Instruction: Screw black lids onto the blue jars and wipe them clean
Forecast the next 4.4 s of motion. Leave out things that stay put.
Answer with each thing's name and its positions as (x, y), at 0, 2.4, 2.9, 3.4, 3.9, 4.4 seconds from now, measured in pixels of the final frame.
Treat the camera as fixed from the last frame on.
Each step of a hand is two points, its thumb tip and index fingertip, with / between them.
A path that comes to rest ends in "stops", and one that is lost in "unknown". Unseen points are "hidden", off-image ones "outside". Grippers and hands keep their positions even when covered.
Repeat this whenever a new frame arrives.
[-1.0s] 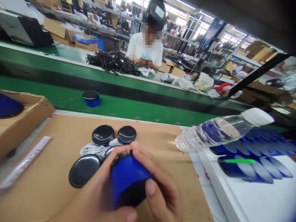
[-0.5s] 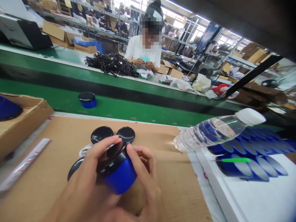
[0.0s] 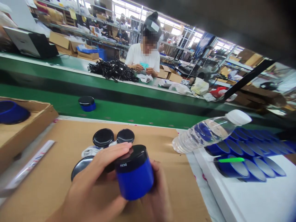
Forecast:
blue jar with black lid: (134, 172) (139, 145) (119, 123) (102, 102) stops
blue jar with black lid: hidden hidden (124, 168) (145, 178) (128, 176) (126, 163)
left hand: (131, 179)/(128, 153) (144, 152)/(161, 124) unknown

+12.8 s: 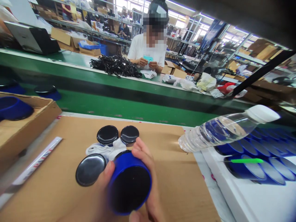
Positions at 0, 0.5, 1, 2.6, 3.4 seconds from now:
blue jar with black lid: (129, 182) (130, 182) (132, 181) (132, 182) (115, 165)
right hand: (123, 163)/(129, 139) (122, 196)/(132, 153) (152, 176)/(134, 153) unknown

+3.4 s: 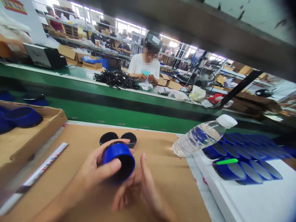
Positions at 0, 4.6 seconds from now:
blue jar with black lid: (118, 162) (133, 191)
right hand: (142, 150)/(109, 185) (143, 187)/(139, 174)

